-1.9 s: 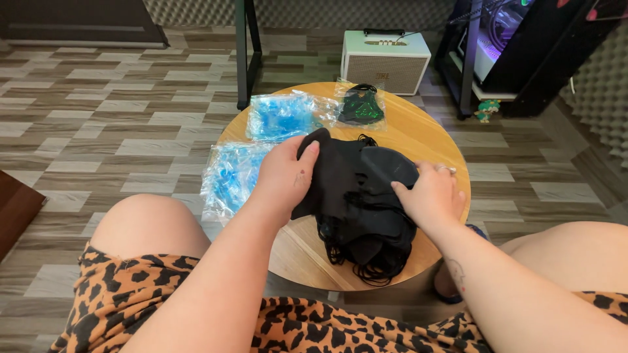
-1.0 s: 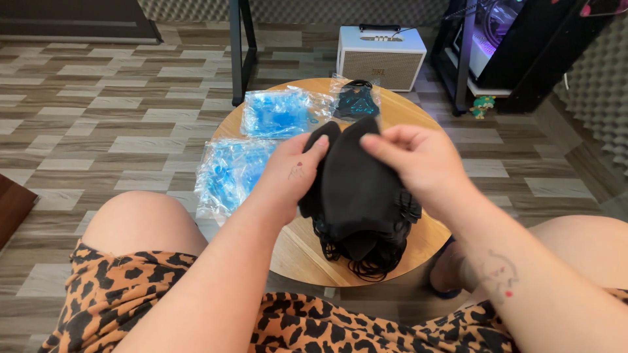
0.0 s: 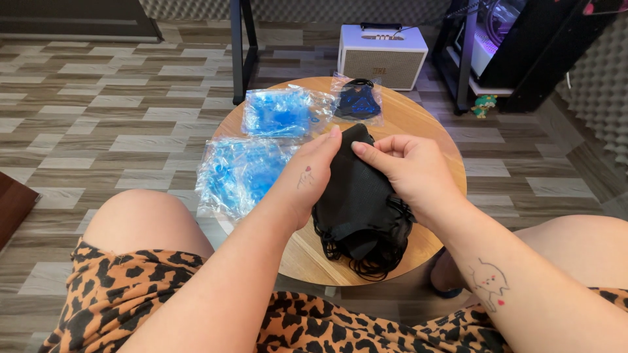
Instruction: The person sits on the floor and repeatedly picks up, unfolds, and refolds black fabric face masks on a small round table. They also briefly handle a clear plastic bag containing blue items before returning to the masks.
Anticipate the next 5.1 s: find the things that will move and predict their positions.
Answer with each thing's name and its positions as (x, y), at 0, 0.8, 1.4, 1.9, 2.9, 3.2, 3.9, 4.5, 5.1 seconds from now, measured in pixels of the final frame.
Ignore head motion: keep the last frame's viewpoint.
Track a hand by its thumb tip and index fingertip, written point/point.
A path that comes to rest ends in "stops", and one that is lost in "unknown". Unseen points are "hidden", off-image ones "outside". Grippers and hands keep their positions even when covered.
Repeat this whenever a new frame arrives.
stack of black face masks: (339, 176) (342, 173) (334, 171) (329, 170) (351, 184) (354, 185) (339, 157) (330, 157) (323, 163)
black fabric face mask: (355, 178) (347, 173) (338, 171) (332, 170) hidden hidden hidden hidden hidden
black fabric face mask: hidden (394, 183) (386, 173) (388, 134) (370, 180) (369, 183) (343, 157) (333, 157) (326, 163)
black fabric face mask: hidden hidden hidden hidden hidden hidden (394, 179) (386, 173) (396, 120)
left hand: (343, 118)/(338, 128) (334, 132)/(343, 132) (318, 129)/(314, 134) (314, 127)/(310, 133) (354, 123)/(353, 135) (356, 130)/(362, 138) (316, 115)/(323, 119) (305, 115)/(306, 120) (298, 120)/(299, 129)
right hand: (355, 148)/(364, 156) (373, 144)/(380, 160) (392, 180)/(413, 179) (412, 130)/(424, 125) (358, 146)/(382, 139) (357, 150)/(383, 143) (403, 155)/(413, 167) (390, 181)/(411, 180) (425, 110)/(430, 110)

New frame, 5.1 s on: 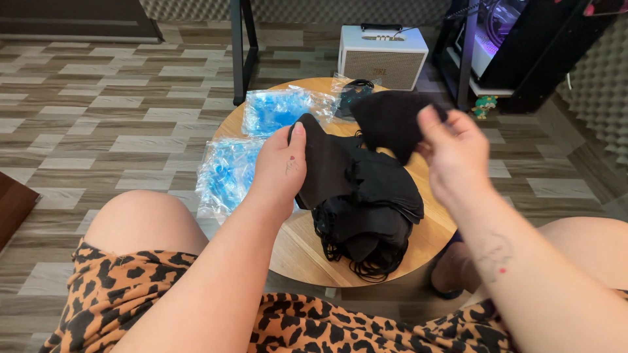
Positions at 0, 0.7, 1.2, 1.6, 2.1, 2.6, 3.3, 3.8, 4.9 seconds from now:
stack of black face masks: (322, 165) (341, 178) (352, 186) (358, 183) (360, 190) (362, 185) (340, 171) (338, 170) (333, 171)
black fabric face mask: (394, 122) (359, 182) (362, 186) (362, 185) (362, 192) (364, 185) (342, 171) (340, 170) (335, 171)
left hand: (297, 122)/(298, 131) (341, 127)/(342, 136) (354, 132)/(360, 140) (363, 133)/(368, 138) (368, 147)/(363, 137) (350, 151)/(350, 139) (318, 136)/(313, 132) (316, 136)/(312, 133) (324, 136)/(323, 135)
right hand: (424, 112)/(428, 112) (352, 146)/(369, 146) (354, 145)/(375, 145) (354, 135)/(359, 120) (367, 137)/(363, 129) (376, 131)/(356, 154) (390, 188)/(415, 180) (406, 182)/(421, 165) (382, 131)/(385, 128)

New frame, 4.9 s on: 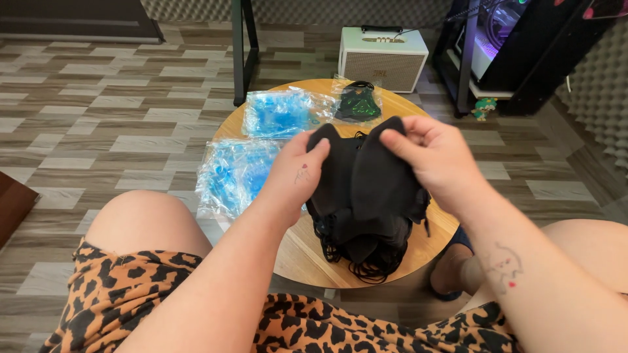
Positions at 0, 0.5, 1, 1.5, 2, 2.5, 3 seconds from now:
stack of black face masks: (334, 172) (343, 178) (355, 182) (361, 186) (368, 186) (361, 180) (355, 176)
black fabric face mask: (383, 175) (367, 180) (368, 178) (368, 184) (370, 186) (364, 179) (358, 176)
left hand: (325, 137)/(324, 136) (349, 130)/(350, 134) (350, 128)/(353, 130) (354, 133)/(361, 132) (362, 144)/(365, 135) (351, 139)/(354, 132) (345, 137)/(347, 133)
right hand: (383, 132)/(385, 129) (360, 142)/(368, 145) (356, 137)/(372, 138) (354, 141)/(379, 135) (368, 127)/(364, 153) (393, 186)/(417, 188) (396, 187)/(421, 170)

